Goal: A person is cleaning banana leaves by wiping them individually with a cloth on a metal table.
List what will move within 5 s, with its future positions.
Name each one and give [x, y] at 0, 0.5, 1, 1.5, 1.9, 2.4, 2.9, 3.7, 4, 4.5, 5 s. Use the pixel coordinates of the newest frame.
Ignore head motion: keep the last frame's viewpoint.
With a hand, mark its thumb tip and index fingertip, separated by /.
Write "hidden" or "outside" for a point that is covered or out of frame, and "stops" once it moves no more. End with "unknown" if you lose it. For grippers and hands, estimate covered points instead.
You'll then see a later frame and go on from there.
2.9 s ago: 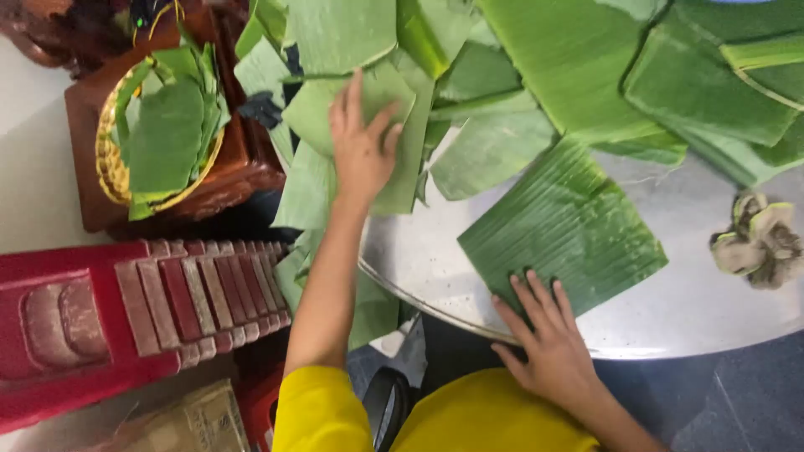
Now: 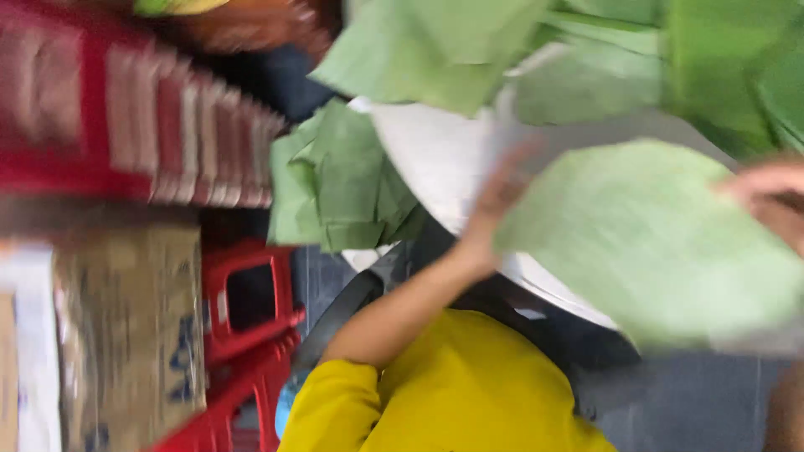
crumpled grey-green cloth: hidden outside [686, 241] [707, 227] [700, 209] [632, 214] [591, 234] [611, 235] [724, 186] [583, 171] [613, 128]
fan-shaped banana leaf: [653, 245] [655, 222] [670, 211] [654, 215] [652, 212] [641, 196] [633, 193] stops
left hand: [547, 194]/[549, 167] [546, 263]/[563, 262] [602, 260]/[616, 229] [593, 216]/[618, 170] [577, 190]/[590, 173] [584, 260]/[608, 179] [597, 274]/[605, 176] [583, 275]/[590, 263] [580, 272]/[591, 263] [554, 238]/[562, 229] [546, 232]/[555, 223]
right hand: [728, 186]/[710, 179] [792, 273]/outside [662, 244]/[662, 231] [672, 230]/[690, 221] [639, 225]/[670, 206] [593, 243]/[599, 238] [570, 266]/[578, 245] [599, 261]/[596, 259] [683, 199]/[676, 197] [567, 183]/[567, 191] [595, 144]/[574, 148]

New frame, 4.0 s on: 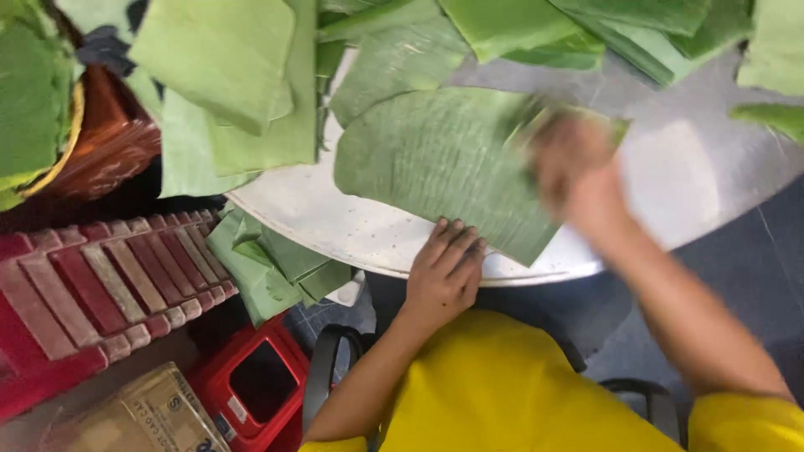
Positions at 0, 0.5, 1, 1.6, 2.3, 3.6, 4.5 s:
crumpled grey-green cloth: [538, 132] [412, 187] [409, 140] [611, 92] [450, 196] [382, 112] [507, 160]
fan-shaped banana leaf: [477, 169] [479, 171] [478, 169] [478, 162] [514, 178] [516, 177] [528, 190]
left hand: [482, 256]/[486, 244] [441, 240]/[442, 230] [432, 237]/[435, 225] [462, 227]/[450, 198] [489, 260]/[491, 246] [419, 222]/[418, 206] [414, 168]/[379, 135]
right hand: [533, 141]/[528, 141] [421, 188]/[427, 194] [418, 144]/[408, 153] [589, 141]/[593, 155] [474, 211]/[464, 202] [384, 143]/[381, 142] [507, 183]/[501, 177]

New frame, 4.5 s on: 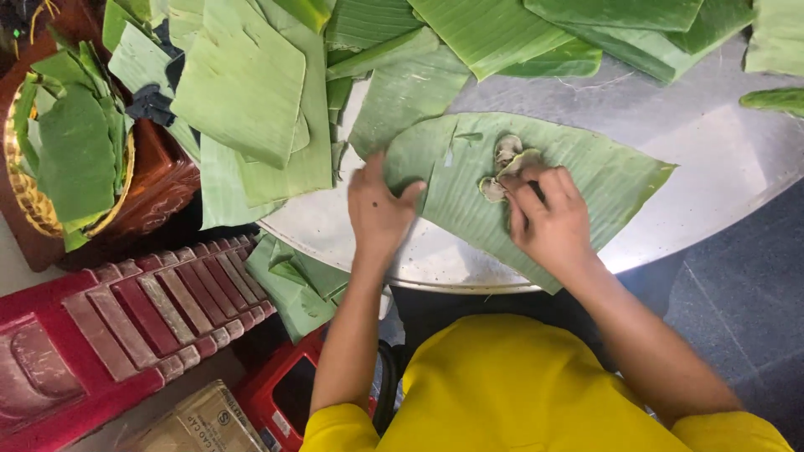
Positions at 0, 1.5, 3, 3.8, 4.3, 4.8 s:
crumpled grey-green cloth: [510, 168] [658, 177] [492, 208] [496, 139] [461, 113] [442, 140]
fan-shaped banana leaf: [534, 195] [535, 198] [517, 135] [504, 144] [510, 179] [510, 172]
small pale banana leaf scrap: [408, 157] [262, 120] stops
left hand: [422, 183]/[387, 156] [477, 245]/[473, 238] [504, 250]/[505, 237] [474, 247]/[482, 228] [456, 245]/[464, 229] [453, 241]/[461, 227]
right hand: [513, 190]/[506, 185] [646, 211]/[649, 188] [511, 218]/[502, 210] [518, 156]/[512, 150] [474, 146]/[467, 153] [455, 165]/[454, 165]

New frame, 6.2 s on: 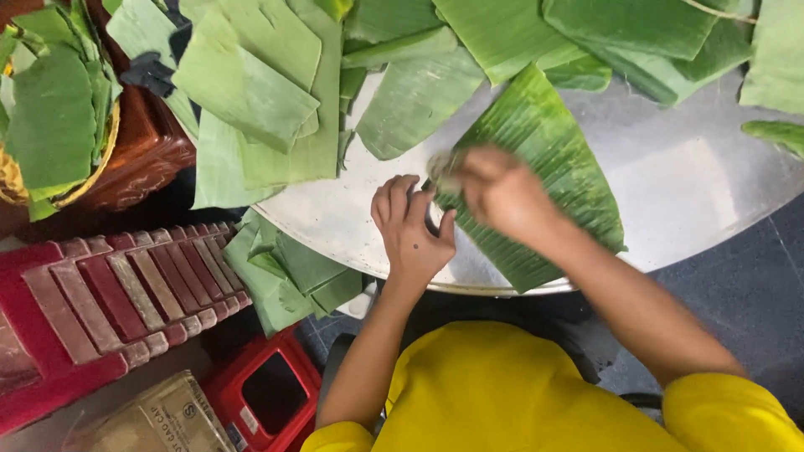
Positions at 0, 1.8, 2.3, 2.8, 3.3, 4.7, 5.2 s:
crumpled grey-green cloth: [447, 171] [666, 124] [666, 124] [666, 124] [666, 124] [653, 120] [679, 143]
squarish banana leaf with glossy green face: hidden hidden hidden hidden hidden [479, 188] [464, 166]
large pale banana leaf sheet: hidden hidden hidden hidden outside [569, 58] [569, 58]
left hand: [454, 210]/[435, 198] [284, 303]/[252, 292] [305, 324]/[285, 322] [256, 291]/[239, 284] [290, 265]/[272, 250] [566, 263]/[565, 226] [432, 271]/[445, 256]
right hand: [458, 186]/[466, 193] outside unknown

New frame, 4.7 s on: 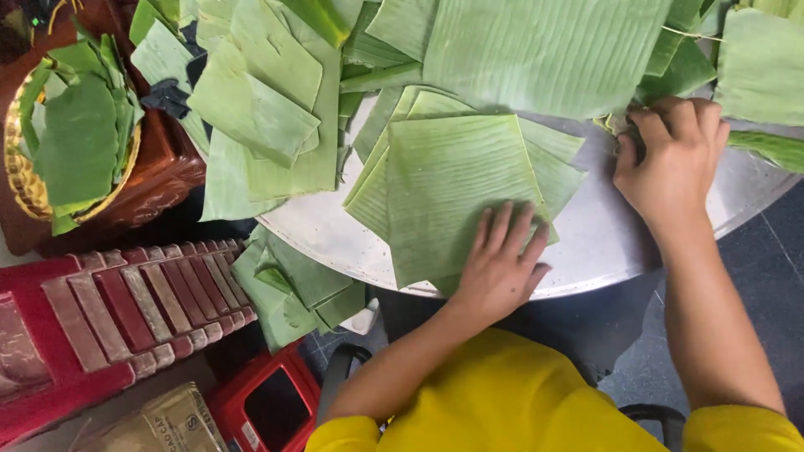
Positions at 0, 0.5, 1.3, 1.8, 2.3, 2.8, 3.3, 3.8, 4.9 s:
crumpled grey-green cloth: [624, 129] [651, 150] [389, 132] [408, 104] [453, 107] [461, 191] [476, 268] [596, 190] [496, 160]
squarish banana leaf with glossy green face: [462, 195] [449, 174] [445, 187] [439, 187] [432, 198] [430, 201] [439, 200] [431, 208] [417, 204]
left hand: [546, 263]/[543, 228] [421, 275]/[432, 259] [439, 277]/[439, 258] [419, 279]/[427, 265] [435, 272]/[436, 259] [453, 266]/[431, 211] [448, 253]/[441, 211] [472, 268]/[474, 268] [420, 285]/[424, 277]
right hand: [631, 140]/[635, 115] [659, 176]/[671, 138] [403, 160]/[408, 161] [412, 136]/[428, 139] [469, 152]/[467, 152] [483, 215]/[479, 213] [491, 264]/[489, 272] [609, 185]/[605, 171] [485, 193]/[482, 188]

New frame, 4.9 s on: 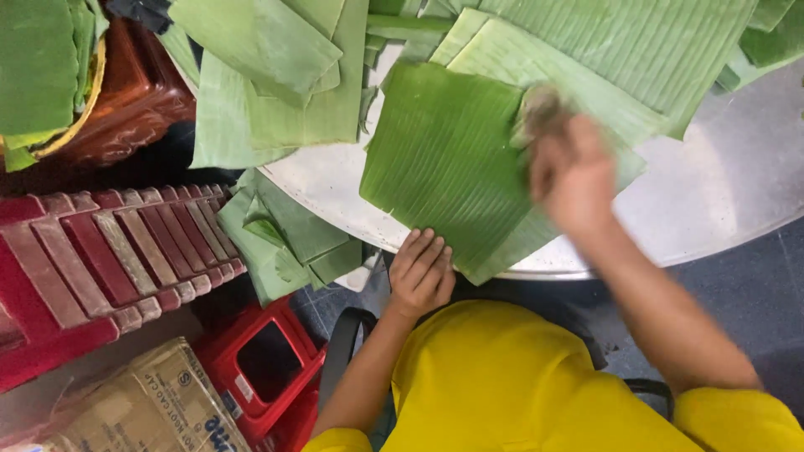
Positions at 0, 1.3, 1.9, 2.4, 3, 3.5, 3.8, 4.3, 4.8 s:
crumpled grey-green cloth: [538, 118] [352, 170] [507, 116] [598, 137] [596, 141] [593, 142] [591, 141] [587, 121] [590, 133]
squarish banana leaf with glossy green face: [450, 163] [470, 157] [447, 158] [453, 155] [460, 147] [408, 158] [200, 240] [298, 243] [298, 243]
pale ribbed rectangular banana leaf: [572, 113] [572, 113] [572, 113] [572, 113] [572, 113] [572, 113] [572, 113] [534, 189] [624, 160]
left hand: [446, 255]/[452, 247] [421, 232]/[421, 226] [420, 227]/[414, 225] [475, 249]/[467, 216] [479, 263]/[474, 212] [318, 243]/[313, 219] [175, 302]/[153, 292] [306, 221]/[297, 205] [515, 235]/[514, 208]
right hand: [524, 156]/[522, 150] [362, 173]/[359, 179] [499, 178]/[502, 163] [604, 153]/[597, 143] [602, 157]/[596, 145] [602, 157]/[596, 145] [596, 160]/[595, 141] [625, 152]/[590, 138] [586, 161]/[583, 156]

